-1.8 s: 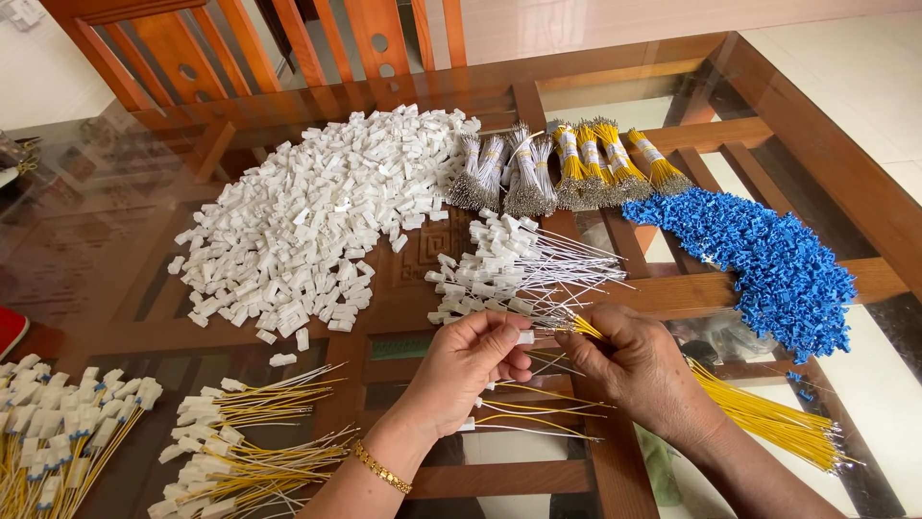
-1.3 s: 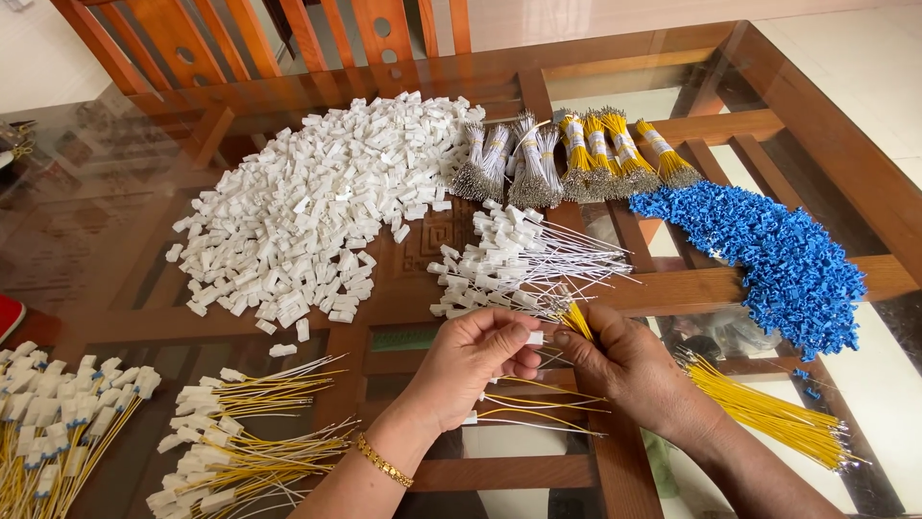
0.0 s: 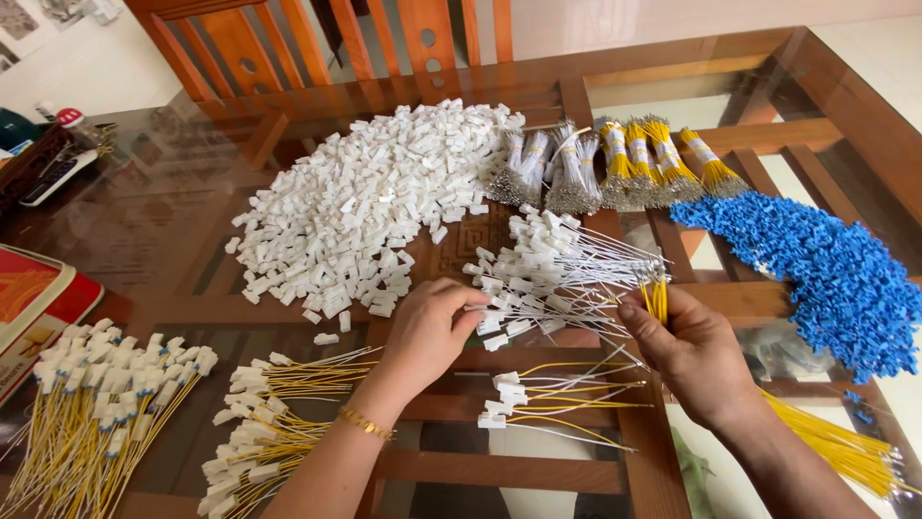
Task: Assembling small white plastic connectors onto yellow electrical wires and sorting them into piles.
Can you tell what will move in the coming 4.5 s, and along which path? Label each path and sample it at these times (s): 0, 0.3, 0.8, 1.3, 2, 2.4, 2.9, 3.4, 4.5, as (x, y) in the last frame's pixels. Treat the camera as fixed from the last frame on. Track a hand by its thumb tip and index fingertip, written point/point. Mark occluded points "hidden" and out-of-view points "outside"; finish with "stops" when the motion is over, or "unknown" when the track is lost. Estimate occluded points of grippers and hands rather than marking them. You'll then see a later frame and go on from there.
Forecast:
handful of yellow wires: (655, 300) (649, 295) (660, 293) (655, 299) (607, 328) (620, 330) (625, 332) (607, 336) (747, 257)
white connector with wire: hidden hidden hidden hidden (557, 339) (559, 340) (557, 337) (557, 342) (503, 375)
left hand: (480, 316)/(484, 304) (532, 306)/(540, 293) (555, 307)/(557, 308) (563, 302)/(573, 291) (555, 341)/(565, 338) (556, 344)/(568, 338) (546, 339)/(555, 326) (550, 344)/(555, 333) (518, 383)/(512, 377)
right hand: (628, 317)/(621, 316) (631, 306)/(616, 323) (639, 292)/(623, 320) (625, 318)/(616, 319) (585, 349)/(581, 347) (584, 352)/(576, 339) (593, 350)/(585, 342) (580, 358)/(572, 348) (720, 256)/(707, 237)

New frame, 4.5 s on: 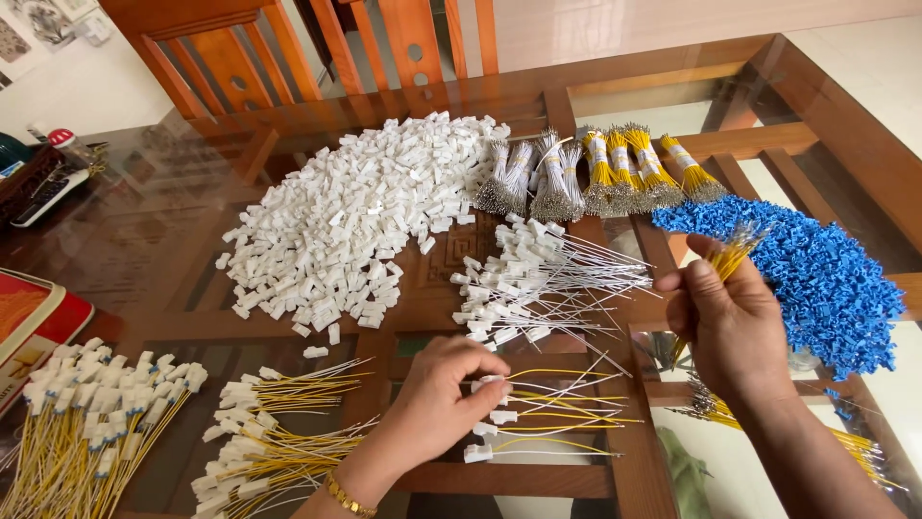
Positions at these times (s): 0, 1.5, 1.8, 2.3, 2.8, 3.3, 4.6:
handful of yellow wires: (728, 261) (591, 343) (589, 346) (592, 333) (575, 349) (659, 284) (605, 326)
white connector with wire: hidden (535, 339) (535, 343) (534, 348) (544, 356) (490, 375) (484, 377)
left hand: (507, 391)/(500, 385) (523, 339)/(535, 334) (525, 344)/(536, 338) (521, 343)/(534, 338) (532, 356)/(540, 351) (489, 385)/(493, 365) (485, 296)/(490, 274)
right hand: (702, 260)/(689, 242) (586, 364)/(583, 340) (581, 365)/(595, 363) (573, 356)/(576, 361) (569, 367)/(569, 357) (636, 299)/(616, 292) (585, 341)/(574, 339)

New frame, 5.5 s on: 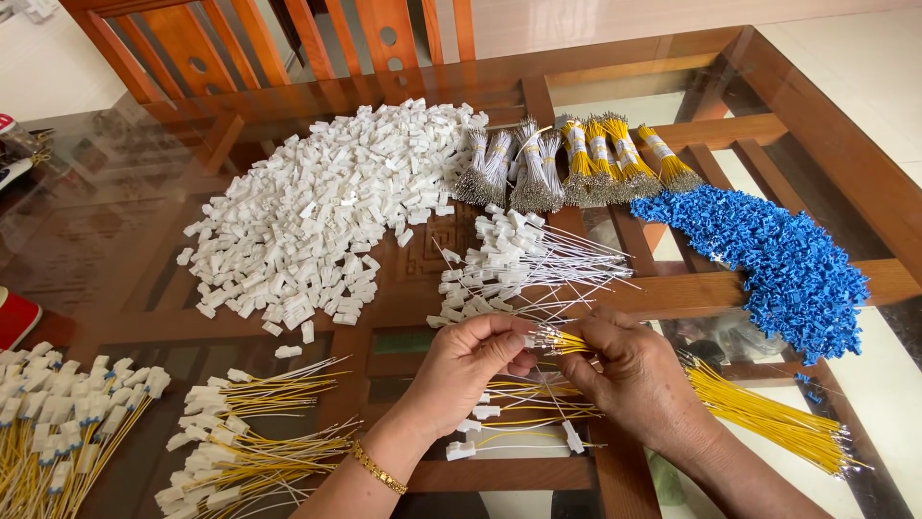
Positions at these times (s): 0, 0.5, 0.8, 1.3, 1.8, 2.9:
handful of yellow wires: (571, 343) (570, 349) (569, 334) (559, 352) (654, 275) (603, 295)
white connector with wire: (529, 342) (531, 348) (527, 345) (531, 349) (505, 372) (493, 367)
left hand: (519, 344)/(534, 330) (521, 349)/(537, 339) (518, 346)/(531, 336) (528, 353)/(538, 343) (504, 378)/(511, 369) (593, 424)/(587, 406)
right hand: (572, 368)/(573, 352) (572, 376)/(561, 352) (559, 358)/(560, 358) (567, 367)/(563, 349) (623, 285)/(604, 284) (595, 312)/(594, 311)

